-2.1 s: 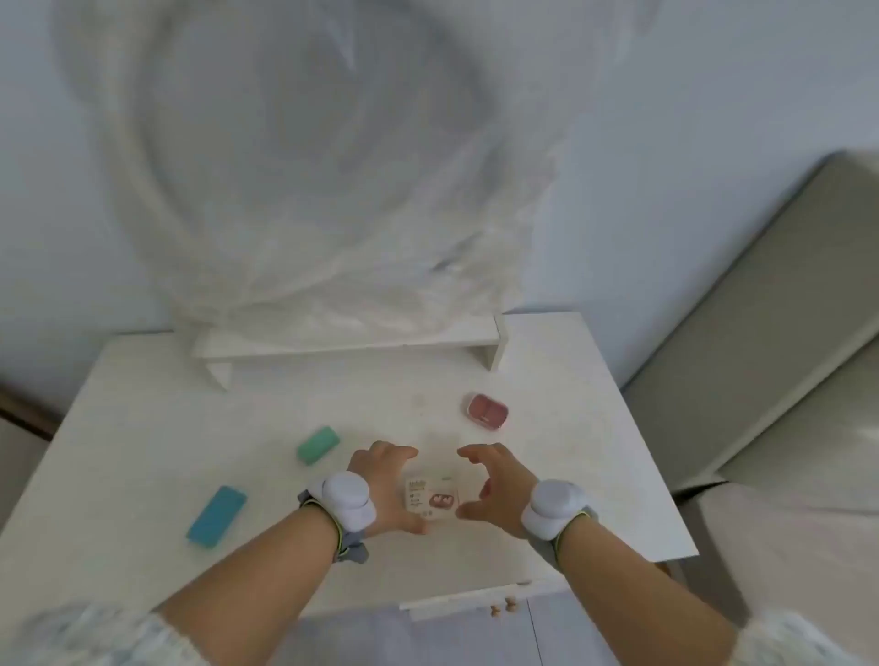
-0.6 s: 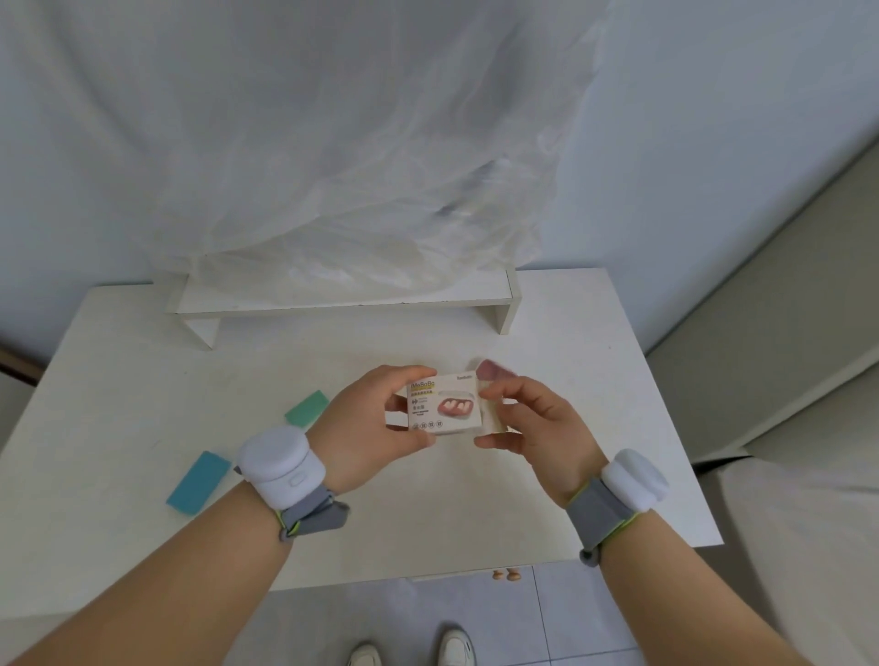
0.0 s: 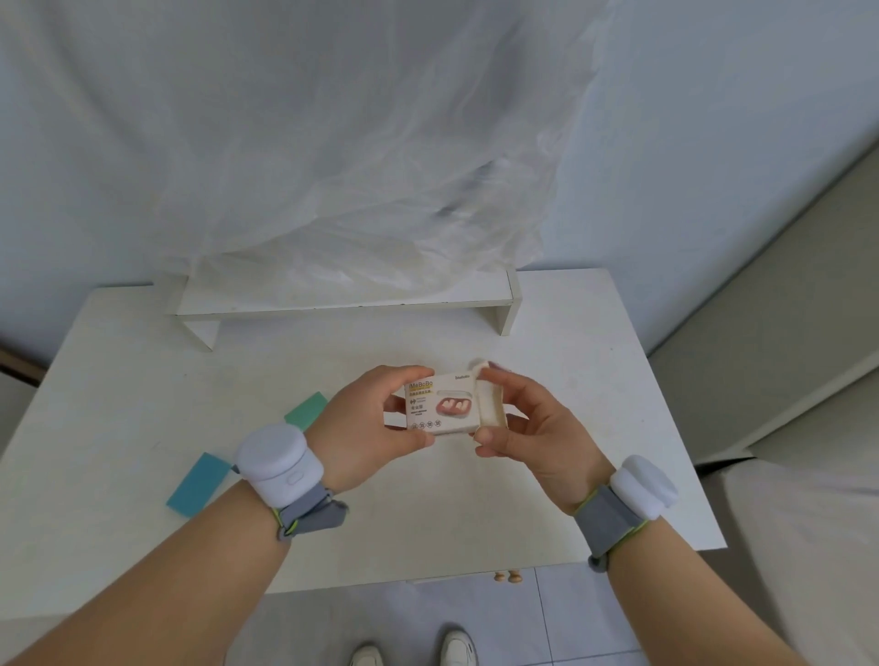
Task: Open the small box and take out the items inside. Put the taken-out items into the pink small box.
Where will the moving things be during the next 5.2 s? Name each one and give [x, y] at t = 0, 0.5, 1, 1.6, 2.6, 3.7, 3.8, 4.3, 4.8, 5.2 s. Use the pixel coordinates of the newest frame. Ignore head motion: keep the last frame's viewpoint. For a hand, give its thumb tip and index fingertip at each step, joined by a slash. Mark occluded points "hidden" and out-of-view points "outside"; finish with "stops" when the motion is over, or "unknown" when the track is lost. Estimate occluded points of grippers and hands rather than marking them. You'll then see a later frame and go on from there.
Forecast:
small white cardboard box: [444, 405] [447, 410] [469, 410] [478, 425] [428, 451] stops
pink case with clear lid: [483, 367] [483, 367] [483, 367] [483, 367] [483, 367] [508, 371] [509, 370] [508, 361] [486, 367] [477, 380]
left hand: [433, 431]/[435, 365] [434, 435]/[441, 371] [459, 430]/[468, 363] [496, 454]/[509, 389] [415, 473]/[412, 427] [481, 394]/[484, 349] [480, 395]/[487, 351] [484, 390]/[488, 359] [470, 398]/[467, 364] [460, 405]/[456, 371]
right hand: [472, 436]/[477, 377] [481, 406]/[491, 362] [504, 374]/[487, 357] [483, 419]/[453, 413] [477, 446]/[472, 442] [499, 403]/[513, 365] [499, 397]/[514, 364] [502, 389]/[507, 360] [516, 351]/[501, 355] [503, 437]/[505, 425]

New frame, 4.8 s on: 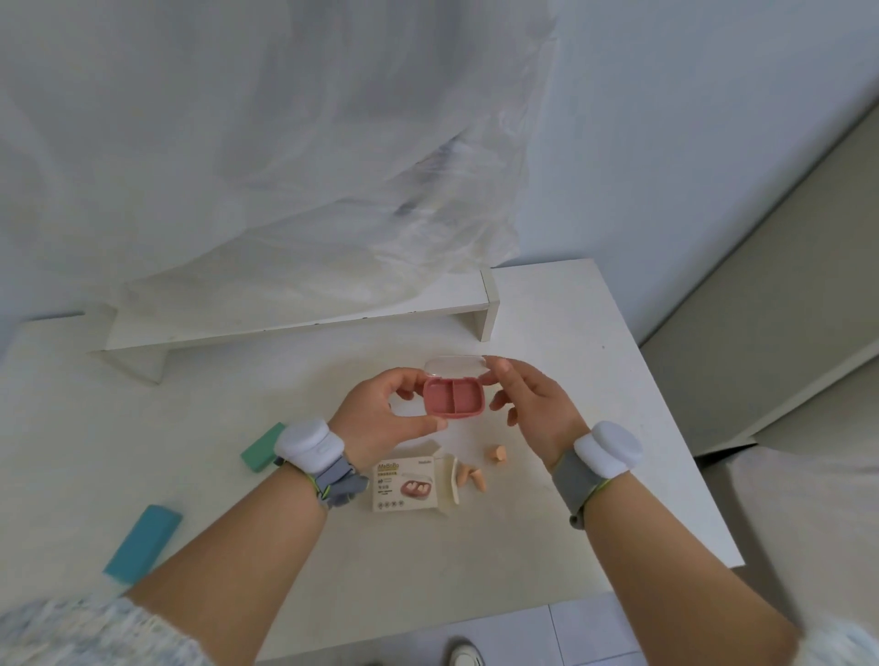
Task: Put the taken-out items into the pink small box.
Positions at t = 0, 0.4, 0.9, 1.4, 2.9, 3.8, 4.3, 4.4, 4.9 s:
pink case with clear lid: [453, 395] [444, 409] [449, 413] [455, 414] [453, 416] [458, 425] stops
orange foam earplug: [500, 452] [494, 452] [498, 408] [446, 401] [440, 411] [444, 417] stops
orange foam earplug: [496, 457] [496, 457] [496, 457] [496, 457] [500, 453] [448, 428] stops
orange foam earplug: [478, 479] [478, 479] [478, 479] [478, 479] [478, 479] [478, 479] [476, 474] [476, 473] [481, 408]
left hand: [447, 419]/[440, 382] [436, 429]/[429, 390] [442, 433]/[434, 395] [453, 432]/[447, 392] [444, 435]/[436, 394] [450, 445]/[443, 404] stops
right hand: [496, 362]/[479, 366] [489, 457]/[491, 442] [501, 411]/[504, 403] [451, 401]/[444, 389] [501, 452]/[494, 447] [473, 417]/[457, 404] [473, 477]/[479, 468] [478, 471]/[480, 467] [483, 409]/[475, 402]

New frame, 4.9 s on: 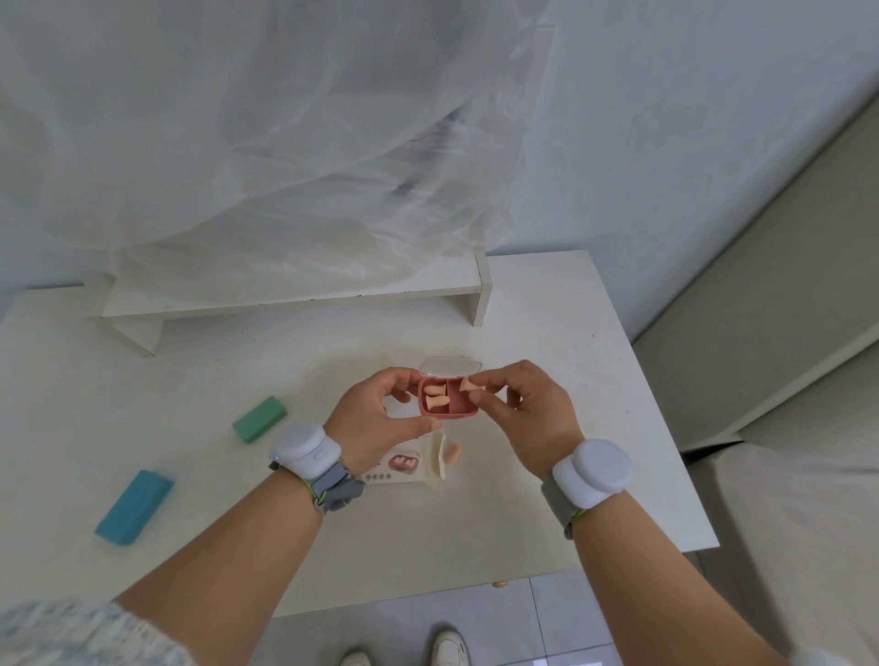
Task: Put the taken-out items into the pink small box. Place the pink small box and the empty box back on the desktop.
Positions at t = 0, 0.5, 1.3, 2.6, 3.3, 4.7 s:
pink case with clear lid: [448, 397] [445, 401] [437, 400] [448, 403] [451, 390] [477, 341]
orange foam earplug: [435, 390] [432, 394] [423, 394] [433, 398] [437, 386] [466, 334]
orange foam earplug: [438, 401] [434, 405] [425, 405] [435, 411] [439, 398] [467, 345]
orange foam earplug: [470, 386] [459, 393] [450, 390] [461, 395] [464, 384] [489, 333]
orange foam earplug: [452, 453] [452, 453] [495, 401] [461, 409] [464, 396] [488, 344]
left hand: [440, 416]/[435, 380] [437, 423]/[433, 385] [430, 421]/[423, 383] [438, 425]/[433, 387] [442, 407]/[437, 374] [429, 386]/[422, 361]
right hand: [471, 387]/[464, 380] [469, 389]/[459, 373] [494, 399]/[500, 404] [498, 368]/[494, 354] [466, 399]/[465, 363] [458, 404]/[464, 364]

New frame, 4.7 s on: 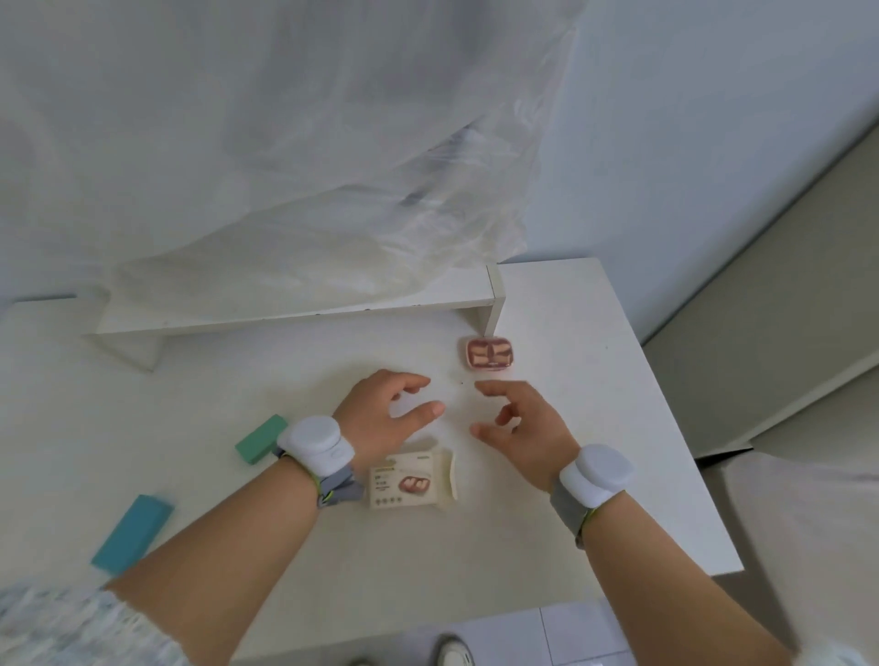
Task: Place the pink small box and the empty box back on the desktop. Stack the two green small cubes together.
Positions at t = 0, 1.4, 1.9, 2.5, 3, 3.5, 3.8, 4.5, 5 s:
small white cardboard box: [405, 482] [385, 485] [383, 501] [355, 507] [329, 534] stops
teal-blue block: [132, 534] [132, 534] [132, 534] [132, 534] [132, 534] [144, 519] [179, 511] [160, 536] [145, 560]
small green block: [261, 438] [261, 438] [261, 438] [261, 438] [261, 438] [256, 446] [241, 441] [186, 513] [182, 514]
left hand: [440, 403]/[432, 376] [389, 508]/[391, 440] [389, 522]/[392, 452] [363, 527]/[360, 460] [318, 524]/[298, 439] [152, 528]/[118, 480] [177, 520]/[180, 467] [164, 541]/[159, 483] [89, 634]/[81, 645]
right hand: [470, 421]/[476, 379] [437, 465]/[436, 441] [426, 476]/[430, 452] [375, 509]/[397, 460] [326, 488]/[332, 433] [272, 454]/[240, 423] [244, 452]/[225, 420] [180, 526]/[166, 498] [97, 625]/[93, 596]

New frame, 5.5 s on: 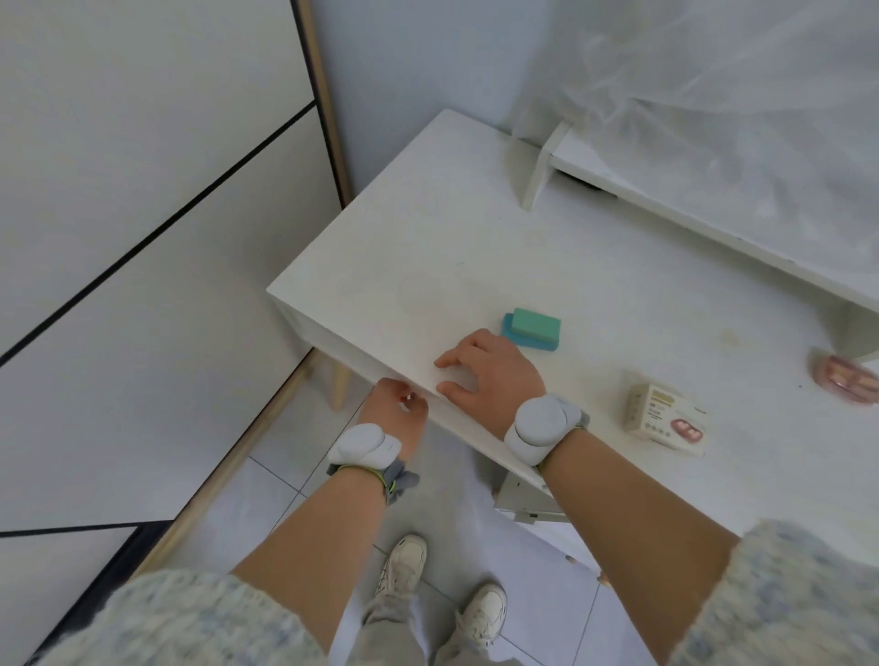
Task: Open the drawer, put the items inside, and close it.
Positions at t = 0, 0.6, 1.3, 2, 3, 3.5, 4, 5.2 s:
small white cardboard box: [669, 419] [669, 419] [669, 419] [669, 419] [667, 412] [433, 411] [420, 459] [396, 478]
teal-blue block: [526, 338] [526, 338] [526, 338] [526, 338] [545, 350] [400, 367] [370, 435] [344, 447]
small green block: [536, 325] [536, 325] [536, 325] [536, 325] [543, 336] [384, 355] [368, 423] [347, 435]
white drawer with wooden knob: [412, 389] [416, 419] [403, 449] [405, 465] [405, 465] [405, 465] [405, 465] [379, 467]
left hand: [417, 394]/[411, 392] [400, 421]/[393, 425] [369, 480]/[359, 486] [347, 447]/[341, 452] [539, 343]/[544, 331] [398, 374]/[410, 339] [362, 433]/[384, 407] [350, 497]/[372, 390]
right hand: [439, 382]/[436, 362] [439, 386]/[441, 369] [441, 390]/[442, 371] [448, 378]/[445, 356] [651, 428]/[649, 366] [429, 436]/[426, 368] [404, 482]/[417, 429] [353, 518]/[370, 424]

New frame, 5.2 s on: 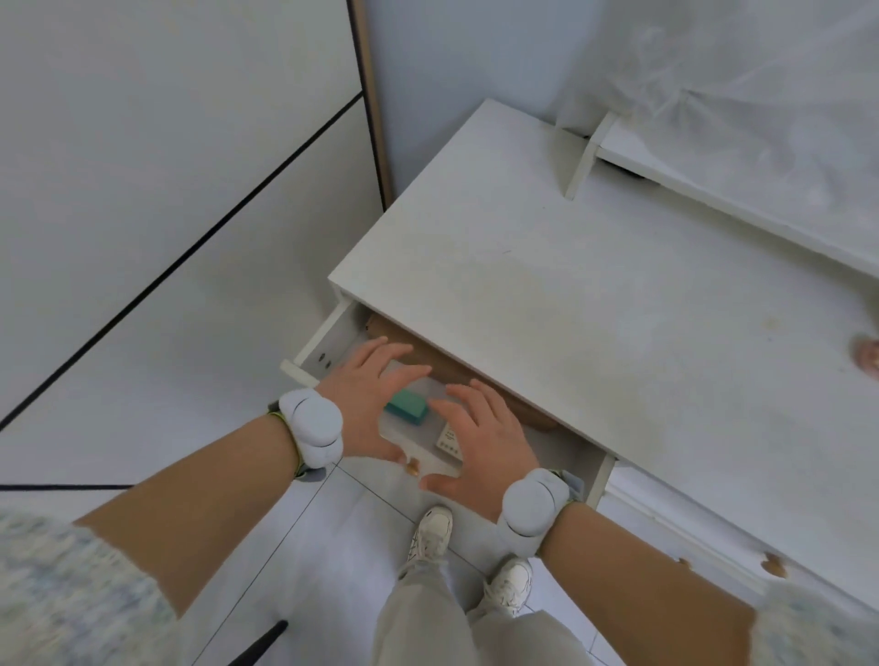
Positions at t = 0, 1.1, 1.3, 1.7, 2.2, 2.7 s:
white drawer with wooden knob: [433, 433] [464, 382] [467, 377] stops
left hand: [410, 456]/[427, 363] [435, 356]/[468, 298] [439, 350]/[468, 299] [444, 341]/[469, 295] [444, 336]/[471, 289] [495, 326]/[489, 294]
right hand: [415, 474]/[428, 393] [501, 415]/[514, 342] [506, 406]/[514, 343] [510, 397]/[516, 343] [511, 397]/[518, 340] [552, 322]/[566, 292]

